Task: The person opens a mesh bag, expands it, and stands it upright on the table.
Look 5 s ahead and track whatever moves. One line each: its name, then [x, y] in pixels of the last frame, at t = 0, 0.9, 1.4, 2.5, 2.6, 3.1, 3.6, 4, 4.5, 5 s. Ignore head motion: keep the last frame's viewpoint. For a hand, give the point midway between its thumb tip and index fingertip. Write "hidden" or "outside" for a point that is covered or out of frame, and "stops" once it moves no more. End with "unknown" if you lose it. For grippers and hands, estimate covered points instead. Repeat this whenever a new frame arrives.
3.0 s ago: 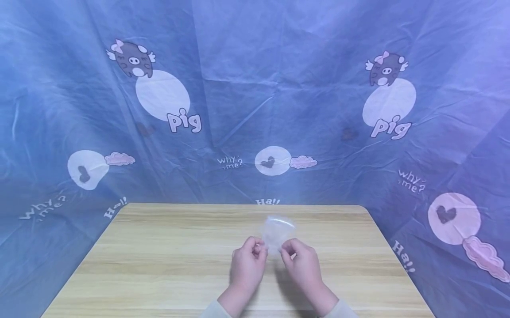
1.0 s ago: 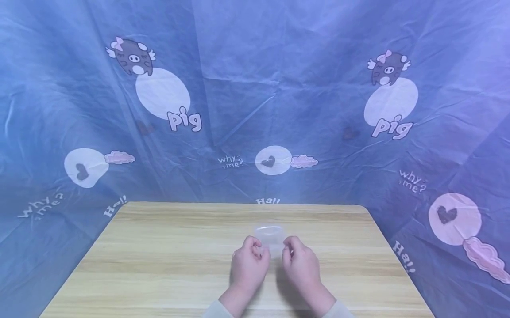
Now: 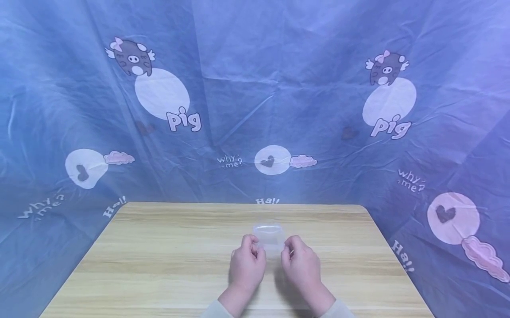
small translucent white mesh bag: [269, 239] [270, 239] [268, 241] [272, 241] [273, 241] [279, 243] [280, 239] [276, 244] [277, 247] [276, 248]
left hand: [264, 247] [267, 252] [266, 252] [272, 251] [272, 251] [272, 258] [266, 248] [268, 245] [270, 248] [271, 250]
right hand: [293, 250] [291, 251] [291, 248] [294, 240] [297, 238] [296, 229] [298, 227] [294, 231] [289, 236] [287, 241]

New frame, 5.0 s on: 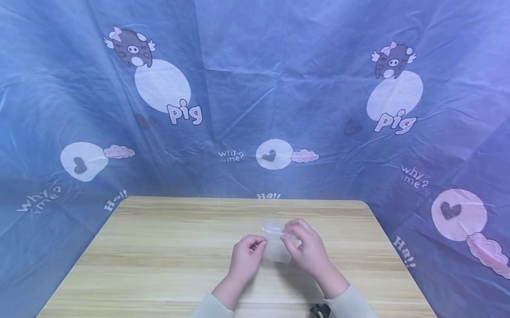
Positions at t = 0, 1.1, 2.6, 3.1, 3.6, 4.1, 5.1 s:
right hand: [288, 237] [289, 250] [288, 242] [288, 245] [286, 248] [284, 248] [287, 245]

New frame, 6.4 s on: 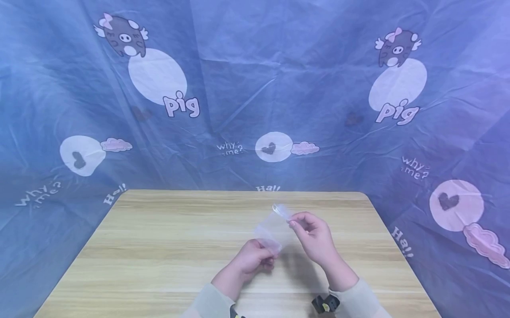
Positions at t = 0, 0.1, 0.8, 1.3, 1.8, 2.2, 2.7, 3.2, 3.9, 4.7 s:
small translucent white mesh bag: [273, 230] [273, 230] [274, 231] [274, 242] [274, 243] [274, 243] [275, 243] [272, 246] [272, 250] [271, 253]
left hand: [284, 254] [284, 253] [264, 238] [268, 240] [270, 244] [269, 246] [268, 246] [270, 255] [269, 263] [267, 261]
right hand: [296, 224] [296, 224] [293, 229] [287, 239] [286, 242] [285, 242] [287, 240] [284, 251] [283, 261] [281, 257]

